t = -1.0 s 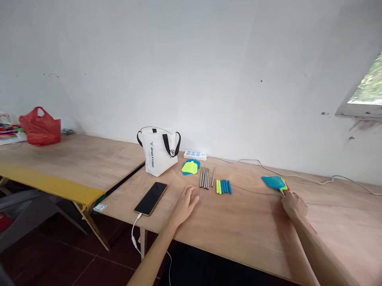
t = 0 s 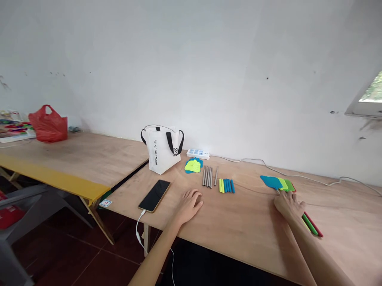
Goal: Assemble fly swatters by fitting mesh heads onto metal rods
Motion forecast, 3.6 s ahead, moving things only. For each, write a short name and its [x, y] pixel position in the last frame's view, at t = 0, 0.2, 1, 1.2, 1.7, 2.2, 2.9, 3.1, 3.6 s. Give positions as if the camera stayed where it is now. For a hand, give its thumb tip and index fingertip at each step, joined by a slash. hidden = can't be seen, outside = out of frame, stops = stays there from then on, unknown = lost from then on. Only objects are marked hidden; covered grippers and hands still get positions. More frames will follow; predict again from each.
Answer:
pair of yellow handle grips: [221, 186] [221, 186] [221, 186] [221, 186] [221, 186] [221, 186] [223, 191] [226, 200] [226, 201]
left hand: [201, 202]/[203, 197] [202, 202]/[204, 197] [202, 202]/[204, 197] [202, 201]/[204, 197] [201, 200]/[201, 193] [198, 179]/[198, 171] [199, 176]/[197, 169] [199, 172]/[189, 162] [199, 171]/[190, 163]
right hand: [282, 197]/[278, 192] [262, 199]/[261, 192] [232, 222]/[230, 209] [231, 222]/[230, 209] [231, 222]/[230, 209] [221, 209]/[221, 196] [218, 210]/[218, 198] [223, 223]/[221, 208] [223, 224]/[221, 209]

